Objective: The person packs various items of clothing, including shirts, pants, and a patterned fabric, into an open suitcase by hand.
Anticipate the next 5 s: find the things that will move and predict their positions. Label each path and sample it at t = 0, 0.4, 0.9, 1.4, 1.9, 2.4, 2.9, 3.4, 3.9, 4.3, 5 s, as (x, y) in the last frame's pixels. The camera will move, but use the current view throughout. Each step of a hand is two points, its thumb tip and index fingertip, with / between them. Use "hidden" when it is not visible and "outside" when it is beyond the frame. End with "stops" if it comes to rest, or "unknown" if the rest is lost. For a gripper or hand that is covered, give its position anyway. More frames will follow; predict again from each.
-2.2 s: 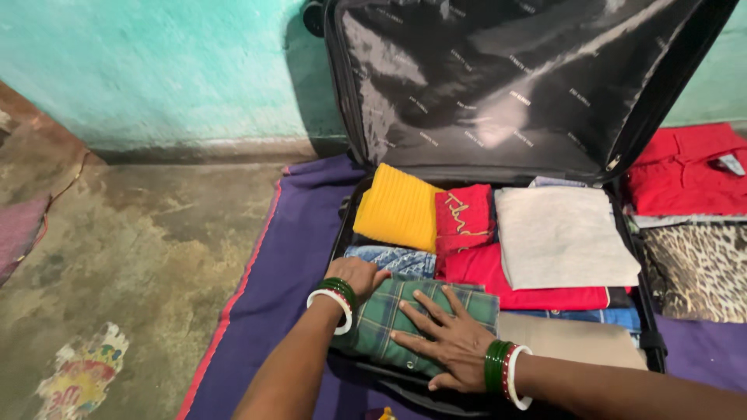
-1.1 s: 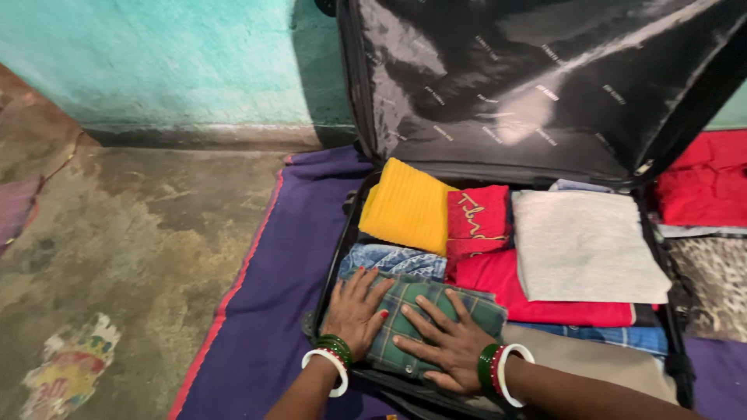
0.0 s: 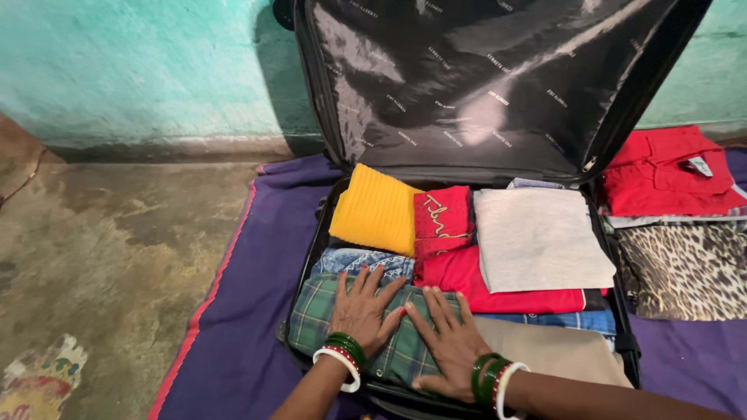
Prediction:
leopard-print garment: (683, 271) (683, 271) (683, 271) (683, 271) (683, 271) (683, 271) (680, 259) (676, 229) (673, 214) (640, 219) (553, 284)
left hand: (401, 310)/(400, 275) (402, 313)/(401, 276) (381, 301)/(368, 268) (399, 261)/(388, 219) (567, 257)/(594, 213) (590, 279)/(608, 243) (591, 281)/(612, 244) (589, 288)/(608, 250) (633, 210)/(616, 132) (566, 191)/(551, 169) (596, 179)/(587, 132)
right hand: (414, 381)/(413, 302) (417, 390)/(410, 308) (417, 391)/(408, 309) (474, 289)/(461, 228) (580, 231)/(581, 176) (668, 268)/(696, 243) (596, 287)/(650, 260) (697, 252)/(707, 240) (731, 164)/(705, 170) (718, 137)/(684, 152) (569, 228)/(546, 155)

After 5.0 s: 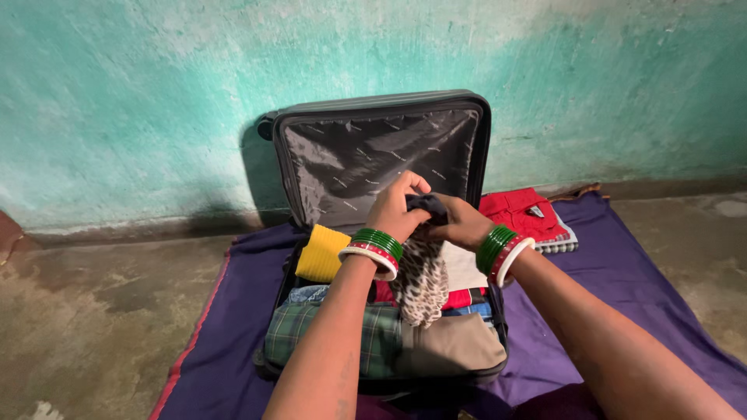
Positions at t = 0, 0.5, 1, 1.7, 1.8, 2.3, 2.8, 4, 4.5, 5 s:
leopard-print garment: (421, 268) (438, 262) (427, 275) (428, 267) (429, 259) (417, 236) (402, 219) (378, 257) (382, 257) (395, 265)
left hand: (428, 212)/(421, 192) (413, 212)/(415, 223) (391, 201)/(389, 206) (419, 215)/(421, 191) (410, 209)/(412, 187) (377, 167)/(376, 151) (332, 132)/(325, 115) (289, 309)/(294, 300) (281, 315)/(294, 302) (364, 282)/(370, 264)
right hand: (425, 239)/(411, 205) (437, 213)/(435, 206) (439, 230)/(432, 216) (441, 249)/(436, 211) (443, 256)/(432, 233) (443, 243)/(433, 218) (453, 246)/(446, 233) (476, 291)/(465, 279) (492, 288)/(482, 275) (500, 280)/(493, 275)

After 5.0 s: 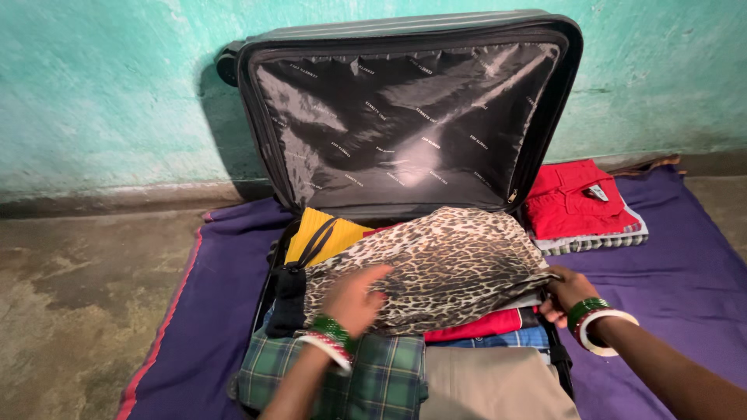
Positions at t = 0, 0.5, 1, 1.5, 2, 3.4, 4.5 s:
leopard-print garment: (420, 272) (411, 274) (390, 270) (396, 269) (388, 274) (339, 296) (347, 308)
left hand: (378, 297)/(386, 271) (436, 323)/(435, 300) (409, 278)/(415, 284) (399, 290)/(388, 272) (382, 295)/(380, 280) (293, 265)/(288, 266) (340, 278)/(368, 247)
right hand: (552, 283)/(540, 275) (534, 252)/(533, 243) (430, 337)/(408, 303) (473, 262)/(485, 264) (454, 272)/(460, 264) (371, 298)/(385, 298) (362, 295)/(344, 264)

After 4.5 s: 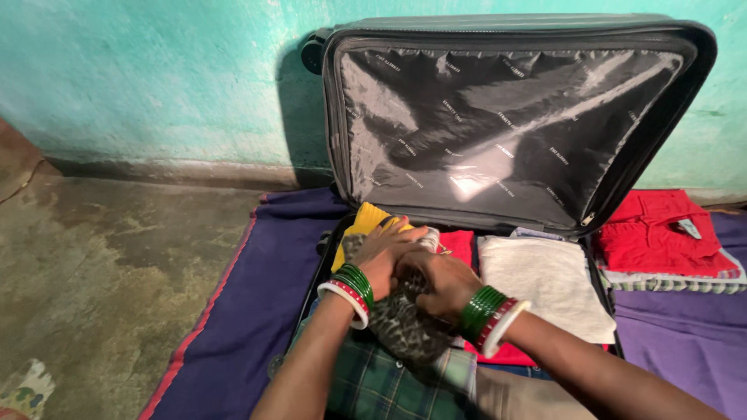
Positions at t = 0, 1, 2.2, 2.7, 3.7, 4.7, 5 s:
leopard-print garment: (403, 306) (449, 296) (408, 259) (408, 256) (399, 257) (392, 252) (392, 252)
left hand: (398, 275)/(433, 247) (361, 268)/(363, 254) (393, 252)/(385, 221) (402, 256)/(391, 222) (379, 300)/(370, 236) (373, 311)/(362, 244) (380, 311)/(385, 237)
right hand: (422, 295)/(405, 261) (529, 284)/(500, 256) (425, 259)/(436, 224) (430, 254)/(440, 231) (430, 309)/(424, 242) (430, 322)/(422, 270) (458, 317)/(444, 263)

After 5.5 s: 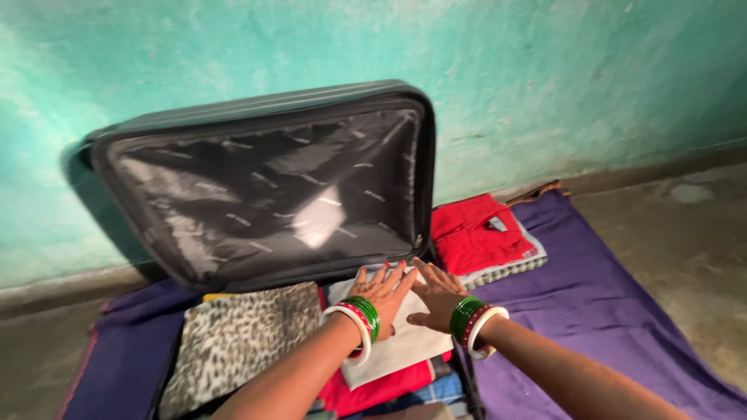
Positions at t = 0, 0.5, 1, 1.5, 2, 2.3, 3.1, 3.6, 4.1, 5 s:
red trousers: (479, 234) (479, 234) (481, 227) (480, 228) (496, 209) (492, 228) (310, 246) (306, 273) (300, 252) (341, 286)
left hand: (389, 332)/(415, 268) (433, 342)/(423, 284) (441, 339)/(428, 288) (435, 336)/(425, 288) (440, 334)/(429, 287) (438, 325)/(424, 285) (286, 249)/(303, 254) (244, 266)/(263, 260) (174, 284)/(214, 262) (297, 289)/(302, 284)
right hand: (409, 321)/(405, 273) (475, 286)/(475, 254) (442, 259)/(461, 243) (455, 253)/(463, 230) (509, 212)/(510, 202) (519, 195)/(508, 190) (312, 338)/(306, 291) (395, 217)/(368, 234) (364, 248)/(345, 251) (326, 289)/(327, 259)

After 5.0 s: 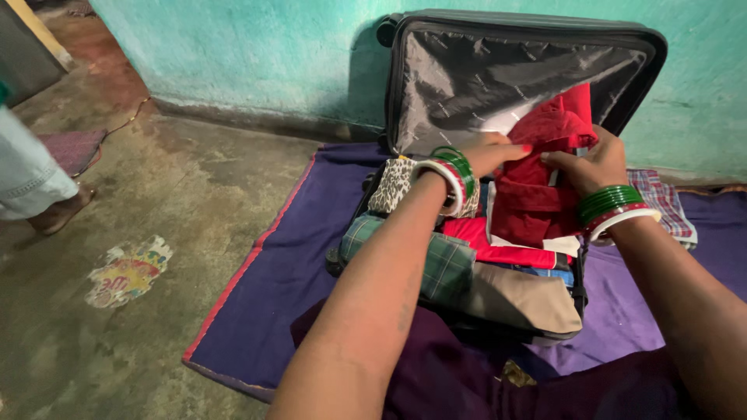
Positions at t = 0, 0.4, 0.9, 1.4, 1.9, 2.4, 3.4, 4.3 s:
red trousers: (540, 169) (519, 158) (531, 167) (535, 175) (536, 175) (532, 181) (501, 188) (470, 227)
left hand: (527, 149)/(515, 155) (527, 130)/(529, 146) (520, 140)/(533, 150) (530, 169)/(535, 161) (538, 140)/(551, 143) (522, 137)/(538, 149) (445, 120)/(446, 134) (403, 188)/(384, 165)
right hand: (547, 156)/(555, 139) (538, 148)/(524, 141) (542, 155)/(545, 138) (551, 160)/(542, 143) (553, 151)/(546, 150) (544, 164)/(550, 155) (571, 148)/(566, 150) (521, 220)/(539, 216)

